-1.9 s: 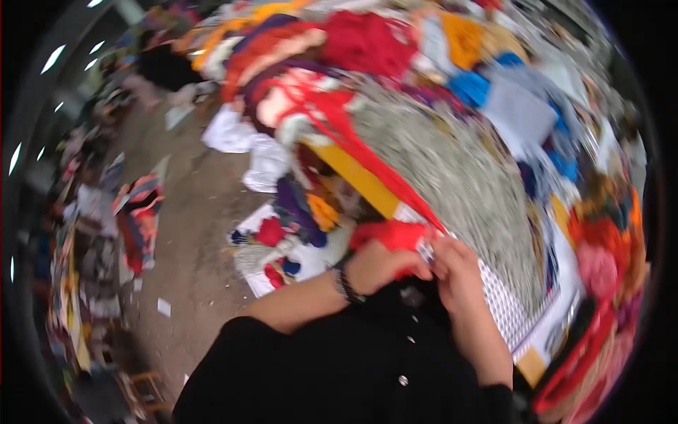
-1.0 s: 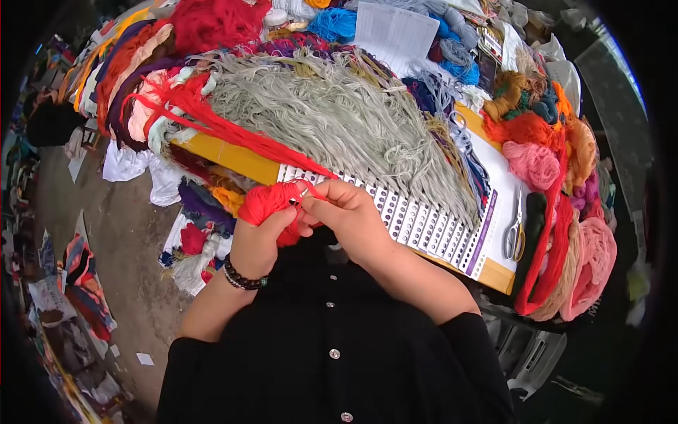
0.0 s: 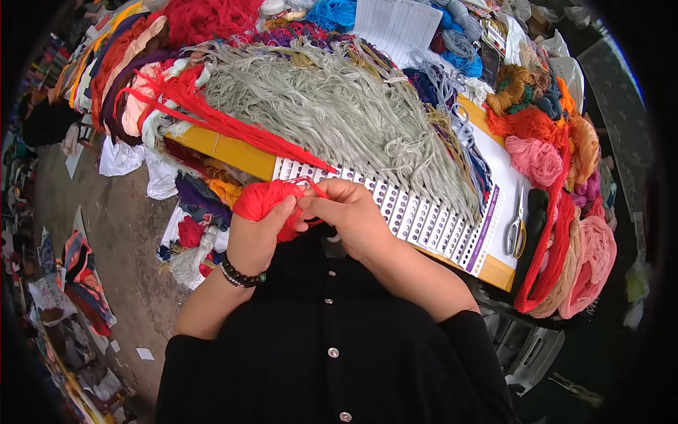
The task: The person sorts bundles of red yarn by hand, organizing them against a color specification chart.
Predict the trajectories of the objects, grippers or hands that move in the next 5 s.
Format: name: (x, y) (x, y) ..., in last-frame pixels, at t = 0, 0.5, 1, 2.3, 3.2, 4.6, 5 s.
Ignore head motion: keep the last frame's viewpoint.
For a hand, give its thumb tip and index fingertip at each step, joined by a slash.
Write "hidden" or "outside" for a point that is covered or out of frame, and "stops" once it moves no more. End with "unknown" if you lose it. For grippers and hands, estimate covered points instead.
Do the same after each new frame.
red yarn bundle: (264, 199) (269, 200) (258, 209) (310, 161) (311, 155) (183, 163) (256, 199)
red yarn strands: hidden hidden (317, 187) (450, 211) (445, 210) (270, 142) hidden
left hand: (292, 199)/(302, 194) (287, 212)/(300, 183) (243, 185)/(273, 187) (349, 172)/(346, 167) (346, 161)/(341, 155) (194, 156)/(206, 151) (287, 211)/(297, 181)
right hand: (307, 203)/(303, 204) (299, 205)/(298, 214) (345, 177)/(345, 177) (360, 174)/(356, 185) (367, 177)/(362, 174) (359, 181)/(357, 173) (286, 207)/(279, 210)

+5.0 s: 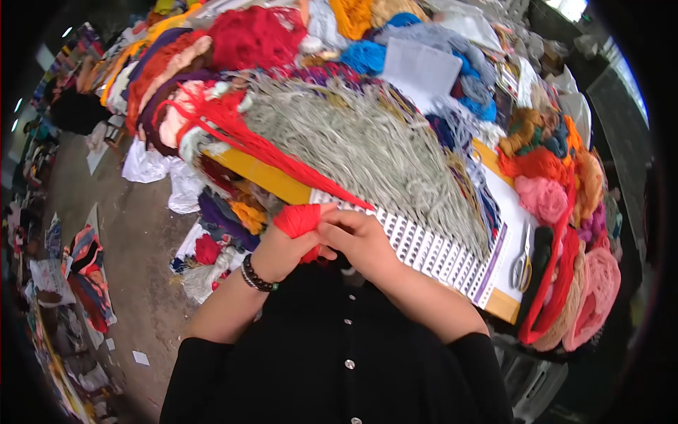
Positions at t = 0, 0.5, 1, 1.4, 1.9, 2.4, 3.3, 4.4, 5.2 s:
red yarn bundle: (298, 219) (297, 223) (296, 221) (293, 216) (295, 217) (301, 222) (303, 223) (305, 225) (287, 231)
red yarn strands: hidden hidden hidden (341, 205) (337, 235) (345, 219) (347, 219) (347, 217) (366, 213)
left hand: (325, 233)/(335, 208) (317, 234)/(328, 212) (314, 232)/(327, 212) (304, 227)/(324, 214) (311, 227)/(326, 209) (320, 231)/(335, 212) (320, 234)/(336, 214) (325, 232)/(341, 212) (260, 204)/(282, 209)
right hand: (324, 229)/(317, 232) (331, 228)/(323, 228) (333, 228)/(327, 229) (361, 204)/(356, 211) (338, 216)/(327, 239) (329, 229)/(327, 232) (333, 226)/(331, 231) (340, 219)/(339, 236) (396, 209)/(398, 204)

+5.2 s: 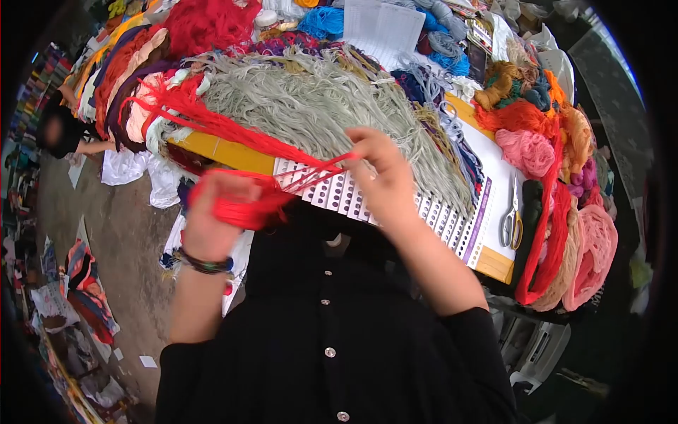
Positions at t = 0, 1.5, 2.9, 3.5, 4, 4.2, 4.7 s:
red yarn bundle: (239, 201) (310, 163) (317, 168) (246, 158) (245, 150) (252, 147) (237, 156)
red yarn strands: (320, 172) (446, 219) (367, 186) (316, 171) (309, 168) (306, 166) (282, 160)
left hand: (210, 178)/(231, 180) (351, 173)/(348, 167) (358, 177)/(362, 159) (245, 117)/(256, 113) (252, 118)/(261, 117) (257, 115)/(262, 124) (232, 112)/(238, 118)
right hand: (353, 164)/(354, 158) (363, 173)/(360, 184) (380, 170)/(374, 167) (370, 177)/(367, 173) (367, 178)/(363, 173) (367, 177)/(365, 172) (372, 179)/(366, 173)

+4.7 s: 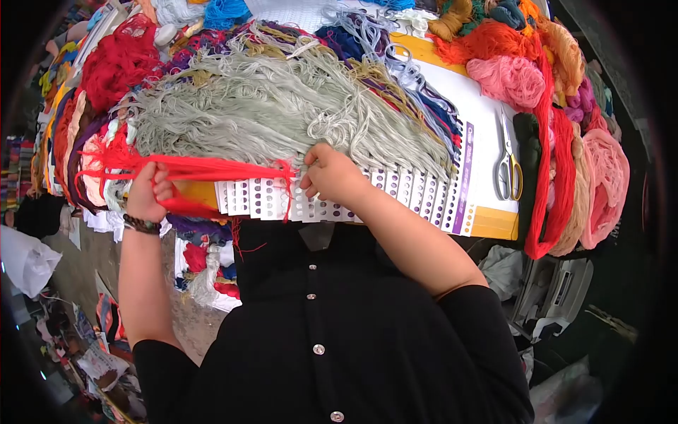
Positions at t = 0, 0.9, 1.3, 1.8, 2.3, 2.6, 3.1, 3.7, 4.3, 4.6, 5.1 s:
red yarn bundle: (175, 199) (113, 243) (149, 306) (206, 346) (201, 342) (194, 314) (201, 263) (181, 260) (198, 260) (197, 263) (186, 269)
red yarn strands: (233, 169) (194, 147) (190, 142) (161, 135) (161, 135) (161, 135) (161, 135) (161, 135) (161, 135) (161, 135) hidden
red yarn strands: hidden hidden hidden hidden hidden hidden hidden (223, 228) (233, 238) (230, 242) (221, 244)
left hand: (153, 159)/(160, 162) (26, 270)/(22, 254) (117, 282)/(124, 258) (236, 351)/(231, 313) (224, 342)/(226, 312) (220, 312)/(226, 288) (227, 268)/(233, 227) (199, 253)/(208, 228) (225, 264)/(233, 225) (222, 263)/(233, 225) (200, 253)/(217, 240)
right hand: (316, 174)/(310, 167) (314, 172)/(309, 164) (289, 203)/(288, 190) (231, 353)/(232, 352) (231, 347)/(226, 346) (226, 311)/(222, 313) (224, 264)/(220, 264) (230, 227)/(226, 228) (225, 256)/(226, 266) (222, 260)/(222, 268) (225, 244)/(228, 239)

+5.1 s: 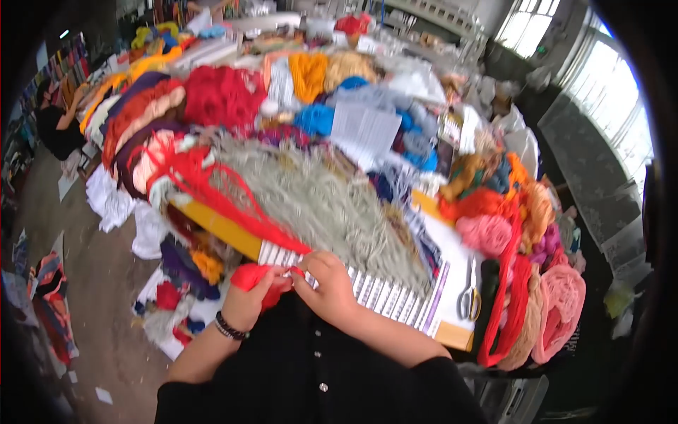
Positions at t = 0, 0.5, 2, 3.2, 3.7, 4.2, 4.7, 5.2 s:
red yarn bundle: (252, 278) (185, 274) (300, 252) (302, 254) (285, 263) (246, 243) (287, 276) (280, 271)
red yarn strands: (297, 271) (379, 278) (420, 283) (410, 284) (337, 266) (301, 244) hidden hidden
left hand: (271, 272)/(282, 271) (124, 237)/(132, 235) (332, 266)/(330, 258) (334, 263)/(337, 251) (299, 235)/(307, 235) (249, 219)/(258, 216) (307, 291)/(315, 266) (292, 269)/(302, 265)
right hand: (299, 272)/(304, 270) (466, 243)/(471, 248) (340, 262)/(342, 272) (358, 264)/(354, 261) (346, 267)/(344, 265) (340, 272)/(342, 266) (311, 284)/(305, 287) (317, 278)/(312, 278)

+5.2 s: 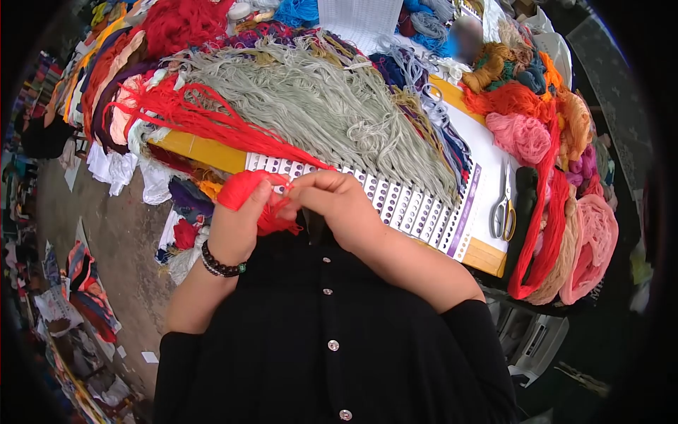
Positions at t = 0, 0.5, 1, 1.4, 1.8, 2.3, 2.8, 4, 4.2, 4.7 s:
red yarn bundle: (246, 191) (257, 196) (252, 193) (258, 195) (255, 194) (255, 195) (212, 192) (295, 167) (299, 162) (301, 159)
red yarn strands: hidden hidden (300, 181) (298, 187) (301, 183) (303, 183) (430, 189) (450, 204) stops
left hand: (263, 185)/(278, 176) (288, 205)/(300, 173) (265, 199)/(281, 179) (290, 206)/(296, 172) (278, 209)/(295, 180) (278, 206)/(295, 179) (140, 182)/(144, 156) (338, 163)/(340, 165) (346, 169)/(343, 163) (341, 171)/(337, 159)
right hand: (297, 193)/(290, 193) (283, 196)/(284, 207) (295, 193)/(292, 194) (282, 196)/(283, 207) (286, 195)/(281, 203) (290, 195)/(282, 199) (513, 179)/(509, 173) (357, 175)/(354, 185) (362, 172)/(357, 182) (360, 171)/(358, 177)

